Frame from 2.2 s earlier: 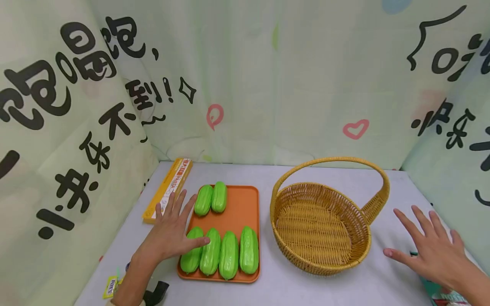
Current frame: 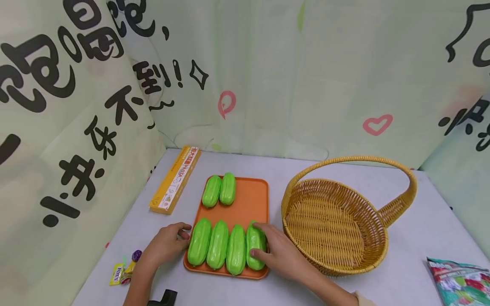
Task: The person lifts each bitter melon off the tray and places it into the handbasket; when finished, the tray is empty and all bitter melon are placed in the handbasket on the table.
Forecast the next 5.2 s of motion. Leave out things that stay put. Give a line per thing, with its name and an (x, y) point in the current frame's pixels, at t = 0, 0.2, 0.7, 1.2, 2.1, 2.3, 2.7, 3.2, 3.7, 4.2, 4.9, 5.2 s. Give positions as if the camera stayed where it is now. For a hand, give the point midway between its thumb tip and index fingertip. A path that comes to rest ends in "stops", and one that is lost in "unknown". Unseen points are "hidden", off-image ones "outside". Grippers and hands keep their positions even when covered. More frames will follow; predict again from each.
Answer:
green bitter melon: (256, 247) (254, 248) (255, 247) (291, 241) (305, 216) stops
right hand: (258, 235) (255, 236) (256, 238) (295, 233) (310, 208) (309, 208) (309, 209) (312, 204) (262, 233) (243, 236) (242, 238) (246, 238)

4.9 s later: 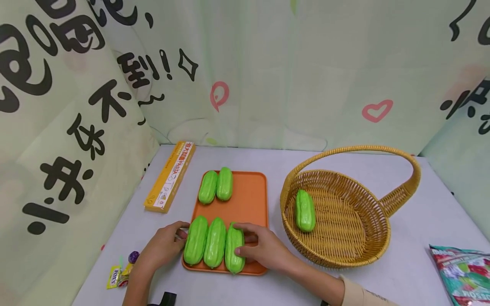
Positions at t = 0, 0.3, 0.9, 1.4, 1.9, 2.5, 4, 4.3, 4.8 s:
green bitter melon: (234, 248) (240, 248) (299, 235) (330, 214) (324, 213) stops
right hand: (240, 235) (245, 236) (306, 222) (334, 203) (328, 202) (327, 201) (224, 229) stops

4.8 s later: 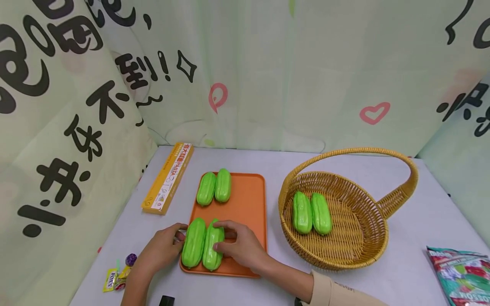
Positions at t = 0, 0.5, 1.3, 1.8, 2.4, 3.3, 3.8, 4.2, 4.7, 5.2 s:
green bitter melon: (213, 245) (216, 246) (272, 240) (346, 215) (346, 215) (342, 218) (343, 218) (348, 223) stops
right hand: (220, 234) (223, 234) (282, 227) (351, 204) (347, 203) (342, 207) (343, 206) (336, 203) (237, 232) (204, 230)

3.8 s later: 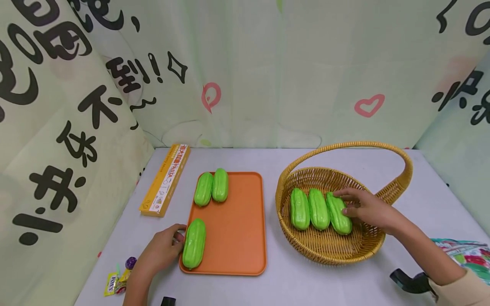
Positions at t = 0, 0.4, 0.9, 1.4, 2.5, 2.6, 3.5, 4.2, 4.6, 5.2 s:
green bitter melon: (194, 244) (194, 244) (194, 244) (194, 245) (229, 241) (245, 238) (316, 205) (313, 204) stops
right hand: (341, 201) (333, 199) (234, 231) (202, 230) (237, 225) (253, 223) (321, 192) (317, 192) stops

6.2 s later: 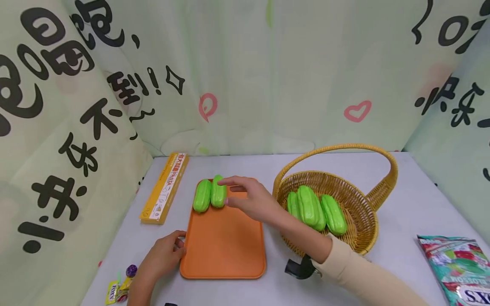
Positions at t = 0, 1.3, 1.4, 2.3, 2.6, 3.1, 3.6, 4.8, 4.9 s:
green bitter melon: (218, 192) (219, 193) (218, 194) (223, 211) (264, 230) (335, 210) (331, 205) (326, 205) (327, 205)
right hand: (228, 192) (222, 183) (222, 183) (227, 200) (268, 219) (340, 199) (335, 193) (331, 192) (331, 192)

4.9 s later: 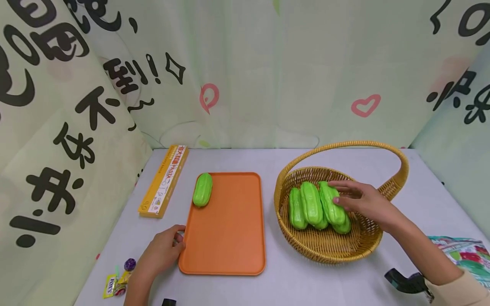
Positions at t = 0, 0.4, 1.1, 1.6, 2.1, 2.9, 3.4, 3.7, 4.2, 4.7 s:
green bitter melon: (202, 190) (202, 190) (202, 190) (202, 190) (201, 192) (190, 192) (227, 222) (298, 230) (331, 197) (326, 197)
right hand: (336, 190) (337, 189) (238, 205) (206, 179) (208, 182) (197, 184) (237, 211) (308, 219) (339, 186) (332, 187)

